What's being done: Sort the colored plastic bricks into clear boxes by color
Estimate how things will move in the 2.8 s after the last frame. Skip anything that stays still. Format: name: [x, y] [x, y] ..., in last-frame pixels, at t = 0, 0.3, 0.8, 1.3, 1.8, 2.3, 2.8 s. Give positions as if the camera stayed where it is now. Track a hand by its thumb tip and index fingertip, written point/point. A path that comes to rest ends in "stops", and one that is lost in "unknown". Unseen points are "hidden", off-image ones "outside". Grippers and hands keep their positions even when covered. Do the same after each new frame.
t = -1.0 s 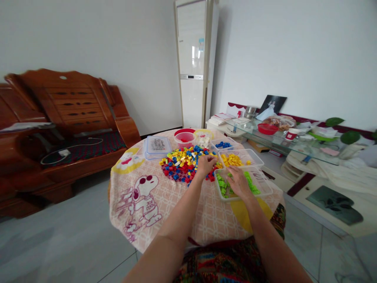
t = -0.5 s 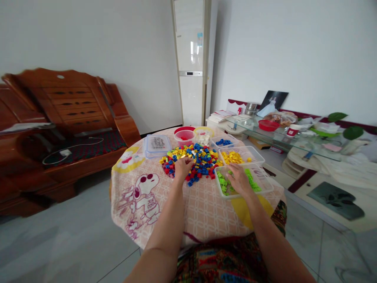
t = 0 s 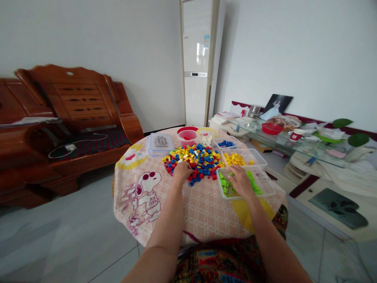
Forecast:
small yellow plastic brick: hidden [193, 164] [218, 161] hidden hidden hidden hidden
small yellow plastic brick: hidden hidden hidden hidden hidden [188, 165] [196, 166]
left hand: [191, 171]/[191, 171] [191, 166]/[193, 165] [218, 164]/[219, 162] [210, 172]/[214, 170] [185, 168]/[191, 167] [187, 168]/[190, 168] [197, 169]/[197, 169]

